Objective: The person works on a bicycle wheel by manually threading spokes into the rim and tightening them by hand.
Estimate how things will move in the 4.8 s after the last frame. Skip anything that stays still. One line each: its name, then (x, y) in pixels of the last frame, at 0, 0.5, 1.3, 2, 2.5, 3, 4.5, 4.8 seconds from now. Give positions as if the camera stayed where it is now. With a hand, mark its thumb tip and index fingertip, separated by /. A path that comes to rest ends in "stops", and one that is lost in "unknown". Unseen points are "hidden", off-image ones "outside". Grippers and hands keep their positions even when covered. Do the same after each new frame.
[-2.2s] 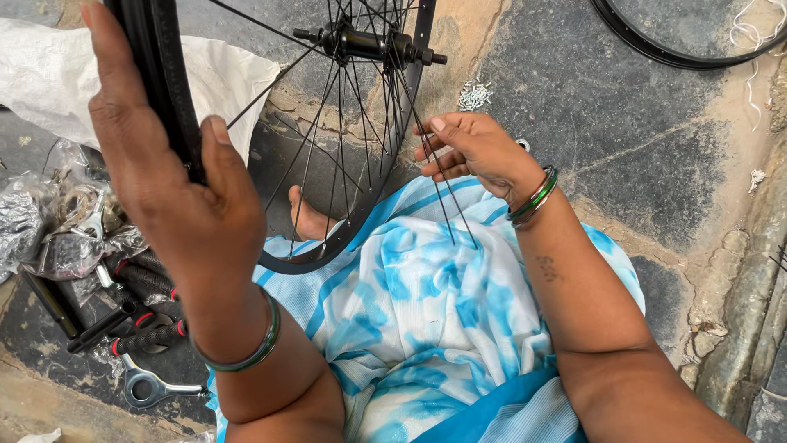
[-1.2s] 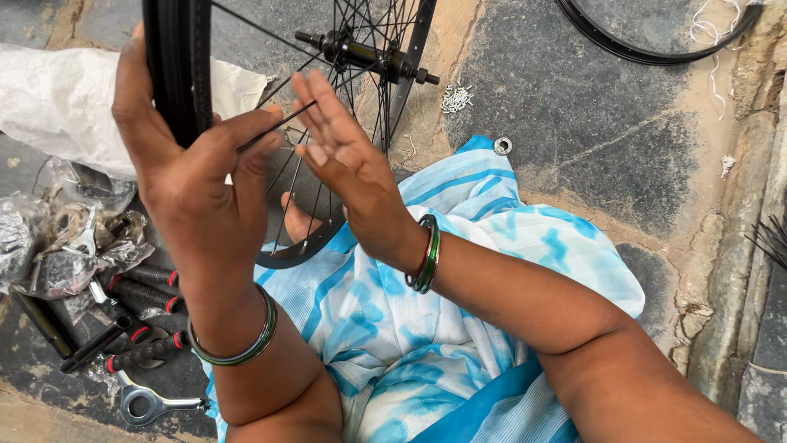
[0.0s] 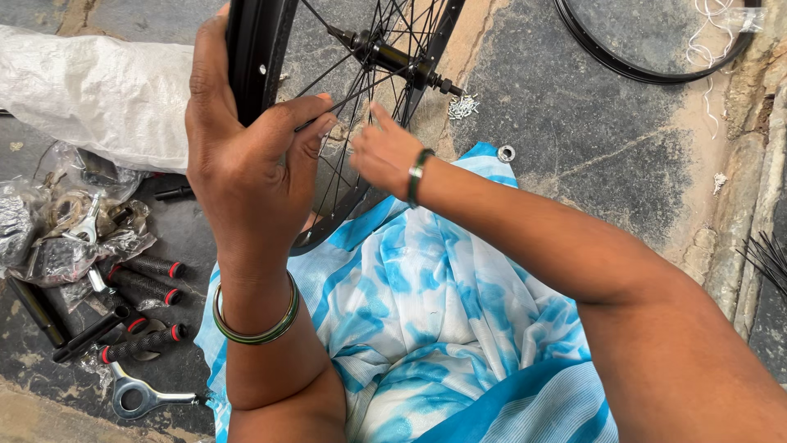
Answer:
black spoked bicycle wheel: (350, 74) (347, 76) (334, 80) (334, 95) (330, 72) (334, 67) (339, 64) (345, 78)
small silver spoke nipple: hidden hidden hidden hidden hidden hidden (453, 81) (311, 125)
left hand: (335, 112)/(318, 98) (339, 160)/(338, 112) (311, 133)/(332, 94) (309, 128)/(333, 85) (285, 138)/(294, 114) (324, 177)/(327, 155) (334, 153)/(340, 102) (343, 144)/(346, 99)
right hand: (366, 165)/(368, 165) (389, 91)/(389, 85) (363, 105)/(355, 97) (354, 193)/(328, 173) (483, 103)/(484, 106) (447, 128)/(450, 126) (466, 74)/(447, 63) (367, 123)/(319, 122)

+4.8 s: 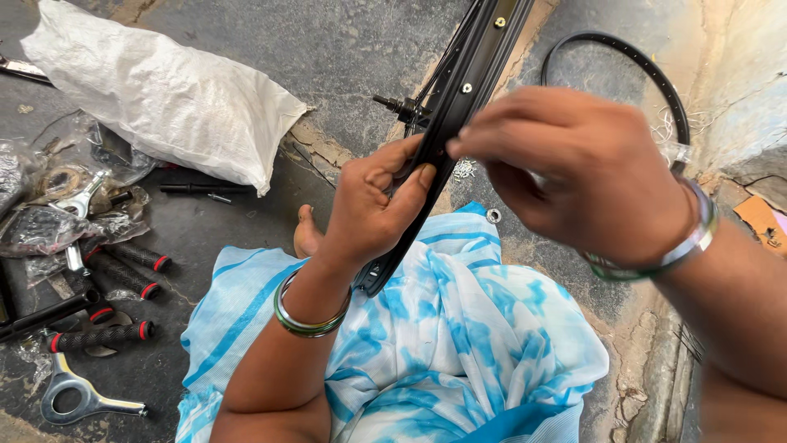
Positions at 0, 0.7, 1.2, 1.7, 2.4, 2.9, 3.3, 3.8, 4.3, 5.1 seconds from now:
black spoked bicycle wheel: (445, 123) (449, 106) (458, 77) (438, 127) (454, 107) (453, 111) (455, 107) (445, 109) (452, 111) (431, 104)
small silver spoke nipple: (453, 148) hidden hidden hidden hidden (447, 145) (457, 137) (438, 141) (444, 118) (444, 118)
left hand: (430, 173)/(439, 139) (428, 183)/(422, 176) (414, 181)/(402, 167) (415, 150)/(421, 153) (426, 153)/(420, 140) (411, 155)/(421, 138) (402, 153)/(400, 129) (391, 158)/(381, 119) (403, 144)/(375, 89) (388, 162)/(410, 147)
right hand: (495, 155)/(466, 146) (405, 172)/(404, 151) (396, 165)/(404, 151) (463, 140)/(450, 116) (419, 155)/(432, 151) (423, 158)/(420, 142) (420, 168)/(436, 135) (414, 151)/(424, 142) (432, 144)/(422, 121) (454, 62)/(472, 56)

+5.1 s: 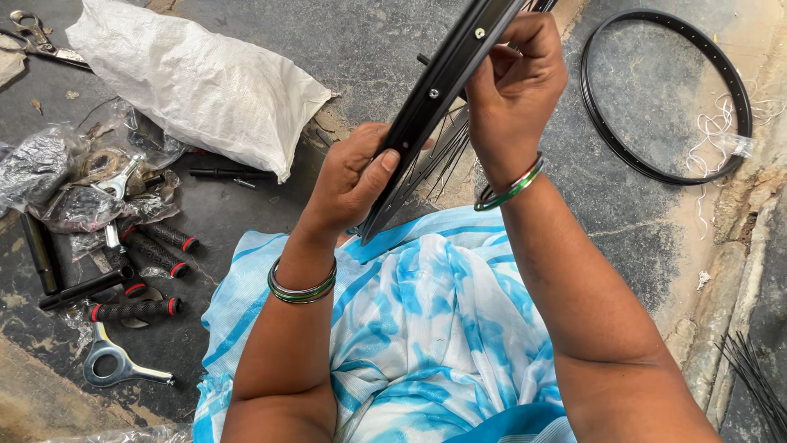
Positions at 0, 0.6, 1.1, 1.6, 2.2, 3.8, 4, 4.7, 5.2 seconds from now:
black spoked bicycle wheel: (443, 92) (449, 100) (438, 114) (409, 114) (452, 102) (387, 221) (419, 131) (456, 99) (454, 95)
small silver spoke nipple: hidden hidden hidden hidden (558, 126) hidden hidden (410, 149) (417, 148)
left hand: (395, 153)/(420, 138) (406, 153)/(427, 136) (399, 139)/(406, 131) (378, 188)/(377, 170) (423, 157)/(439, 131) (415, 158)/(409, 152) (413, 135)/(391, 113) (416, 146)/(409, 132) (415, 146)/(420, 126)
right hand: (469, 47)/(490, 40) (483, 46)/(491, 47) (519, 149)/(520, 152) (476, 178)/(482, 177) (570, 123)/(568, 112) (417, 146)/(409, 127) (489, 112)/(475, 85) (411, 151)/(419, 134) (420, 150)/(412, 130)

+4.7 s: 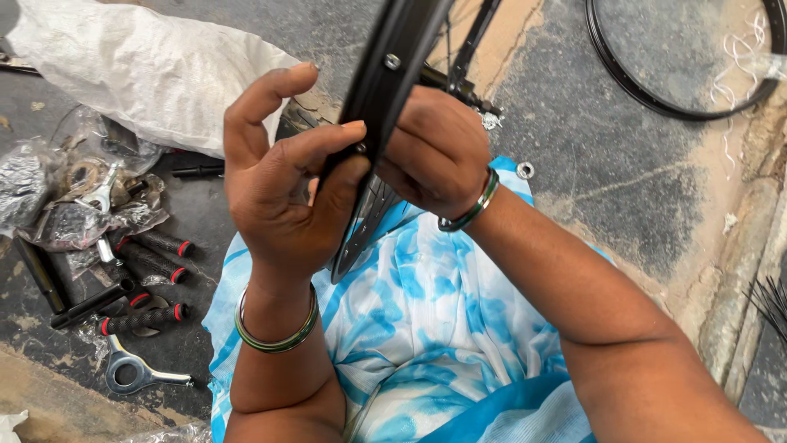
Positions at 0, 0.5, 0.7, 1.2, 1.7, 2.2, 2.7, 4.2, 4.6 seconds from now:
black spoked bicycle wheel: (406, 80) (402, 75) (403, 74) (402, 69) (408, 72) (403, 71) (423, 68) (385, 86) (390, 76)
small silver spoke nipple: (362, 148) (367, 148) (369, 148) (372, 146) (375, 145) (367, 139) (351, 125) (269, 122) (269, 122)
left hand: (362, 148)/(348, 134) (361, 147)/(359, 126) (367, 154)/(356, 121) (359, 150)/(363, 130) (357, 146)/(359, 132) (345, 147)/(348, 142) (344, 153)/(332, 128) (298, 101)/(240, 50) (318, 106)/(330, 93)
right hand: (365, 148)/(367, 130) (375, 146)/(358, 125) (374, 139)/(378, 135) (378, 144)/(366, 126) (373, 158)/(393, 123) (376, 129)/(390, 131) (366, 129)/(375, 112) (464, 142)/(461, 147) (408, 140)/(398, 103)

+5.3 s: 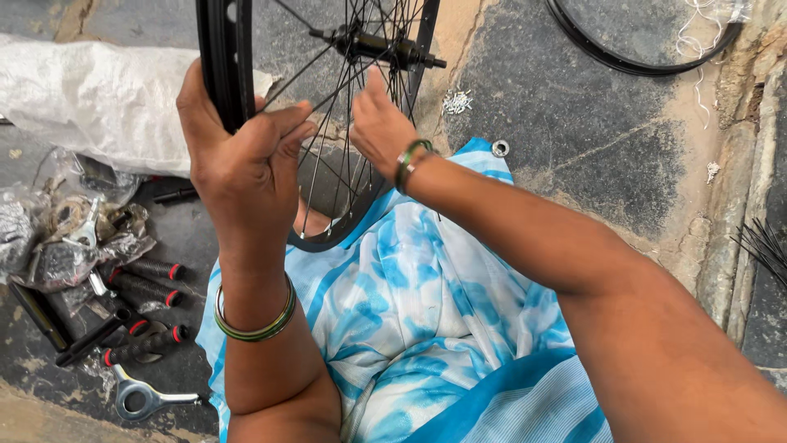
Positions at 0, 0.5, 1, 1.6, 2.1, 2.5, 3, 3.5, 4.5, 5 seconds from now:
black spoked bicycle wheel: (332, 76) (325, 80) (336, 73) (336, 70) (341, 76) (333, 71) (323, 73) (320, 74) (309, 63) (292, 66)
left hand: (315, 118)/(304, 110) (300, 112)/(294, 108) (312, 119)/(300, 113) (317, 121)/(304, 116) (318, 125)/(303, 115) (317, 127)/(305, 113) (292, 128)/(282, 64) (305, 130)/(326, 102) (252, 144)/(256, 115) (289, 150)/(289, 127)
right hand: (372, 132)/(383, 123) (399, 165)/(407, 161) (389, 92)/(388, 81) (390, 103)/(392, 80) (368, 166)/(374, 158) (387, 122)/(381, 123) (359, 97)/(352, 105) (351, 98)/(347, 94) (484, 106)/(485, 104) (485, 93)/(489, 91)

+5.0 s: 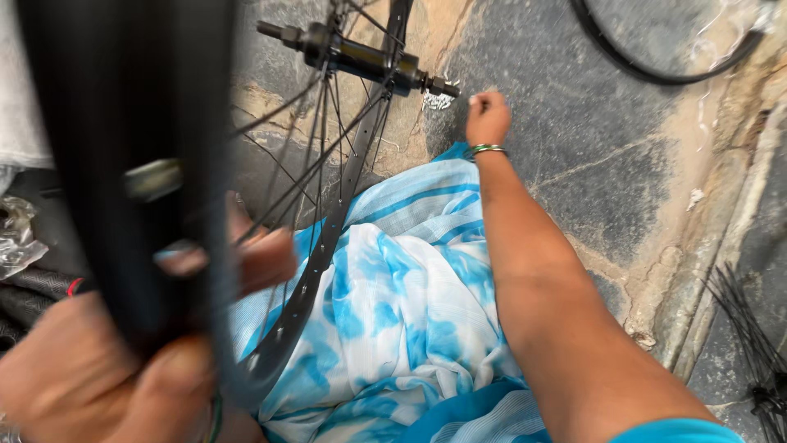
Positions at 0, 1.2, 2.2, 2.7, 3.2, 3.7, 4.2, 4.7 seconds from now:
black spoked bicycle wheel: (234, 135) (298, 127) (313, 135) (315, 131) (266, 241) (300, 191) (317, 170) (318, 171)
left hand: (223, 285)/(226, 230) (313, 276)/(328, 225) (315, 289)/(311, 261) (302, 276)/(294, 253) (243, 329)/(242, 275) (233, 330)/(215, 324) (247, 296)/(232, 291) (259, 285)/(241, 290)
right hand: (474, 95)/(480, 95) (237, 355)/(141, 316) (198, 358)/(192, 348) (176, 370)/(178, 349) (349, 237)/(323, 201) (278, 275)/(256, 271) (286, 284)/(267, 246) (279, 254)/(301, 261)

